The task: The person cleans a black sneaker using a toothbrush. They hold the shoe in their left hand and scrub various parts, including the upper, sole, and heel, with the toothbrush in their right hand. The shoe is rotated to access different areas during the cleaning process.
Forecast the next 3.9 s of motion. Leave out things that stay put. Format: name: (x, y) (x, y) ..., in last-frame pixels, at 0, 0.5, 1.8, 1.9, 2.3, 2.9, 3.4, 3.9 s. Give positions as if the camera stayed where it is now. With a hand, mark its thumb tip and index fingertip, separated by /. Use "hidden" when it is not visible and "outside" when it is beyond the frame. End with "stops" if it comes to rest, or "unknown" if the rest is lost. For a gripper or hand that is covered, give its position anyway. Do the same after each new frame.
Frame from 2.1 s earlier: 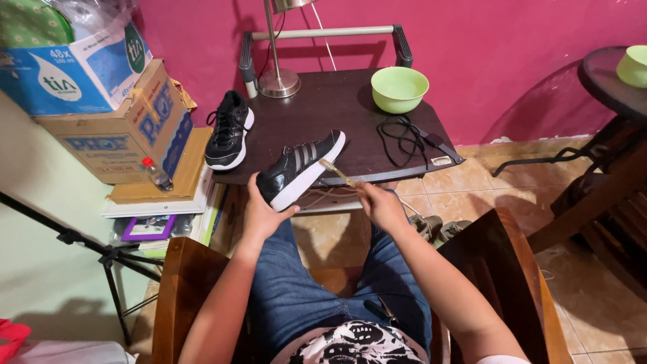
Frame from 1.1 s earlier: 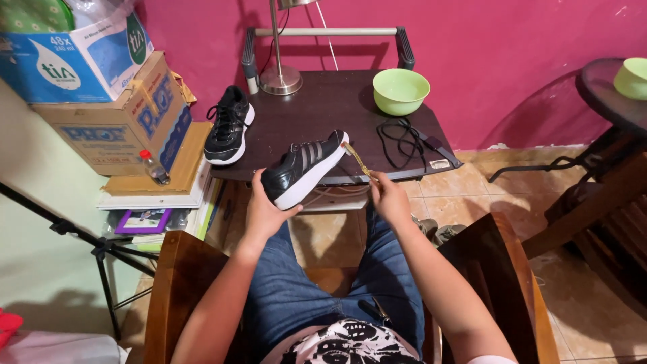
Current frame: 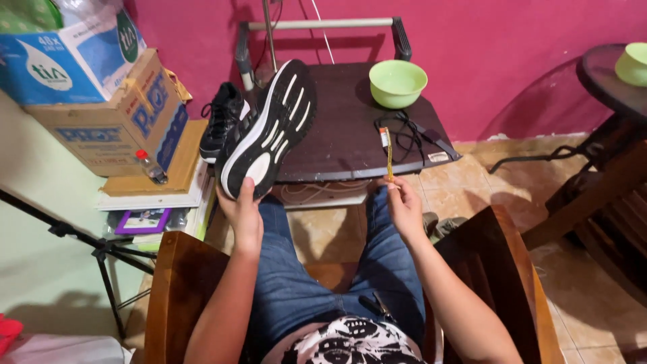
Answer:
unlaced black sneaker with white sole: (267, 131) (317, 151) (345, 212) (345, 213) (336, 206) (323, 195) stops
yellow toothbrush: (388, 155) (460, 148) (443, 175) (444, 174) (453, 162) (429, 173) (416, 174) (387, 197)
left hand: (251, 172)/(219, 171) (299, 214)/(241, 150) (307, 260)/(272, 189) (312, 266)/(270, 187) (315, 260)/(261, 191) (312, 253)/(244, 192) (315, 253)/(249, 198) (319, 253)/(256, 198)
right hand: (394, 183)/(388, 176) (446, 179)/(436, 188) (419, 199)/(427, 212) (419, 199)/(427, 213) (450, 183)/(430, 198) (444, 191)/(441, 176) (443, 192)/(434, 180) (420, 208)/(405, 197)

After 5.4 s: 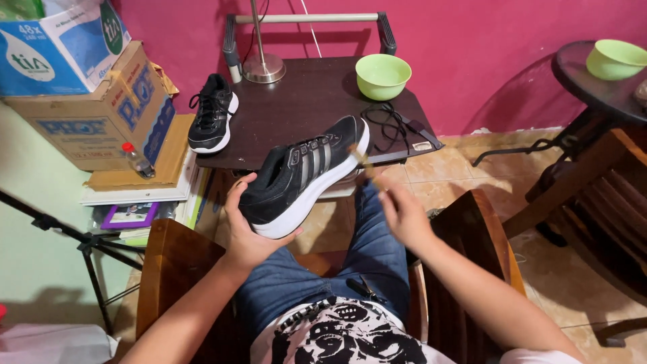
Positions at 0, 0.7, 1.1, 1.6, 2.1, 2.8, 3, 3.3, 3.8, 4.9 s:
unlaced black sneaker with white sole: (306, 177) (317, 185) (311, 179) (311, 180) (309, 178) (317, 167) (316, 170) (319, 170) (322, 177) (303, 159)
yellow toothbrush: (366, 166) (337, 197) (346, 183) (348, 188) (384, 167) (341, 182) (349, 187) (356, 186) (358, 184) (346, 201)
left hand: (301, 227)/(242, 179) (311, 234)/(267, 188) (296, 231)/(290, 212) (282, 228)/(298, 226) (290, 220)/(291, 198) (304, 210)/(298, 192) (306, 217)/(304, 199) (309, 223)/(311, 196) (319, 174)/(323, 158) (310, 181)/(302, 168)
right hand: (380, 194)/(374, 180) (353, 224)/(346, 204) (362, 211)/(357, 192) (366, 210)/(358, 194) (386, 187)/(388, 189) (305, 200)/(324, 200) (308, 205)/(329, 204) (317, 201)/(336, 203) (332, 200)/(343, 202) (293, 217)/(328, 199)

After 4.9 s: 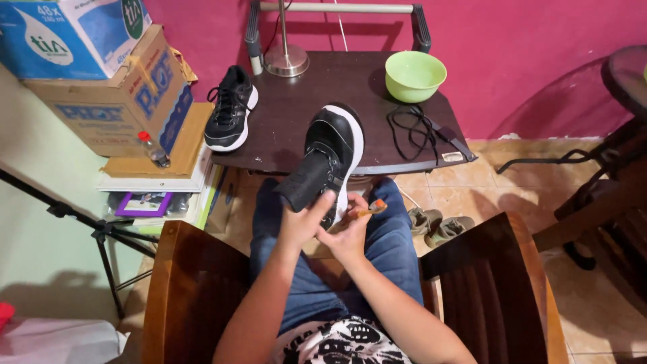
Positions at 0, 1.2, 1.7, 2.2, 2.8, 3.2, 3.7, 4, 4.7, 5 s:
unlaced black sneaker with white sole: (326, 165) (312, 123) (324, 133) (330, 124) (330, 128) (330, 122) (328, 139) (327, 148) (323, 148) (316, 147)
yellow toothbrush: (367, 211) (414, 67) (420, 73) (440, 66) (435, 62) (346, 134) (341, 146) (338, 160) (325, 170) (345, 149)
left hand: (332, 191)/(324, 176) (306, 126)/(297, 136) (317, 147)/(309, 153) (318, 127)/(323, 120) (309, 132)/(313, 120) (302, 134)/(309, 119) (309, 153)/(303, 135) (300, 155)/(298, 143) (291, 164)/(292, 155) (298, 176)/(318, 175)
right hand: (310, 225)/(348, 208) (427, 81)/(428, 77) (442, 76)/(432, 79) (451, 81)/(451, 78) (440, 86)/(439, 77) (366, 153)/(355, 139) (360, 175)/(351, 159) (362, 187)/(350, 173) (360, 189)/(346, 175) (376, 181)/(363, 166)

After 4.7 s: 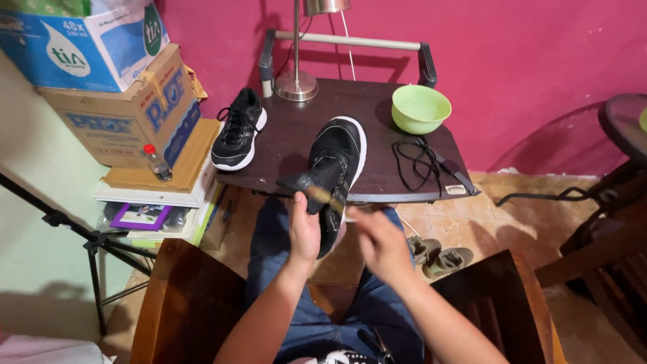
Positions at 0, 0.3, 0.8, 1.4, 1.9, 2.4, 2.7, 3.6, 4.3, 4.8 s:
unlaced black sneaker with white sole: (331, 180) (325, 180) (319, 182) (325, 188) (335, 188) (337, 184) (332, 186) (330, 184) (310, 187) (306, 186)
yellow toothbrush: (332, 203) (354, 185) (346, 201) (350, 188) (351, 194) (340, 204) (347, 199) (361, 187) (348, 218) (352, 225)
left hand: (298, 194)/(299, 185) (305, 208)/(324, 207) (324, 213)/(320, 218) (290, 202)/(297, 188) (292, 197)/(302, 184) (292, 194)/(304, 178) (290, 194)/(305, 177) (300, 209)/(310, 194) (329, 259)/(333, 227) (336, 259)/(330, 231)
right hand: (366, 225)/(353, 210) (382, 219)/(371, 203) (381, 230)/(367, 211) (369, 224)/(363, 206) (371, 222)/(363, 208) (366, 236)/(355, 221) (371, 231)/(361, 214) (384, 224)/(375, 204) (394, 246)/(373, 228) (397, 246)/(375, 235)

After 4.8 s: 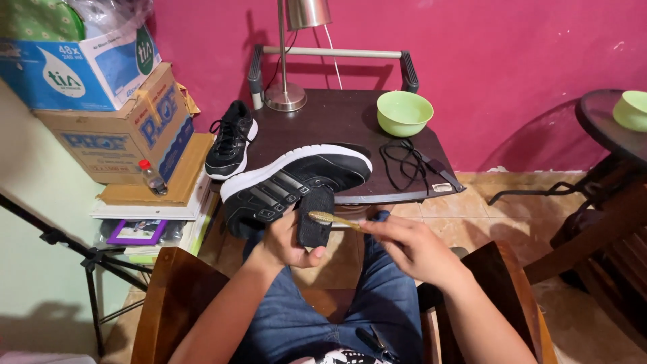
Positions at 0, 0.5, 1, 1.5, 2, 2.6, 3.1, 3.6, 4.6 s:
unlaced black sneaker with white sole: (293, 187) (295, 187) (299, 185) (301, 186) (303, 185) (305, 183) (318, 188) (323, 191) (318, 186)
yellow toothbrush: (339, 221) (337, 219) (341, 213) (342, 200) (346, 195) (343, 193) (351, 199) (351, 193) (347, 194)
left hand: (325, 254)/(319, 229) (325, 248)/(320, 224) (321, 241)/(324, 220) (320, 236)/(323, 216) (321, 234)/(323, 218) (339, 232)/(332, 207) (338, 214)/(337, 201) (332, 214)/(326, 215) (318, 196)/(324, 202)
right hand: (383, 239)/(361, 228) (373, 239)/(355, 229) (376, 234)/(359, 220) (376, 225)/(358, 210) (381, 222)/(363, 206) (376, 220)/(360, 204) (371, 219)/(362, 206) stops

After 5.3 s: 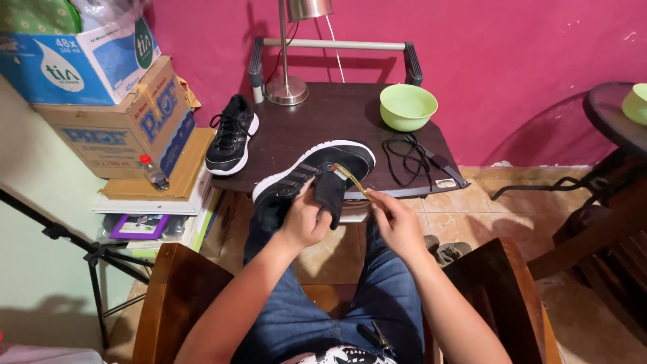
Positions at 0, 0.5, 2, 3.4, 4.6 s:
unlaced black sneaker with white sole: (313, 181) (304, 179) (309, 197) (314, 196) (314, 197)
yellow toothbrush: (354, 182) (352, 194) (339, 141) (343, 164) (333, 163)
left hand: (327, 206)/(333, 196) (340, 220)/(334, 208) (326, 175)/(322, 167) (336, 171)/(326, 142) (338, 172)/(323, 137)
right hand: (373, 207)/(366, 193) (375, 207)/(366, 198) (340, 163)/(344, 161) (363, 178)/(360, 169) (353, 180)/(348, 169)

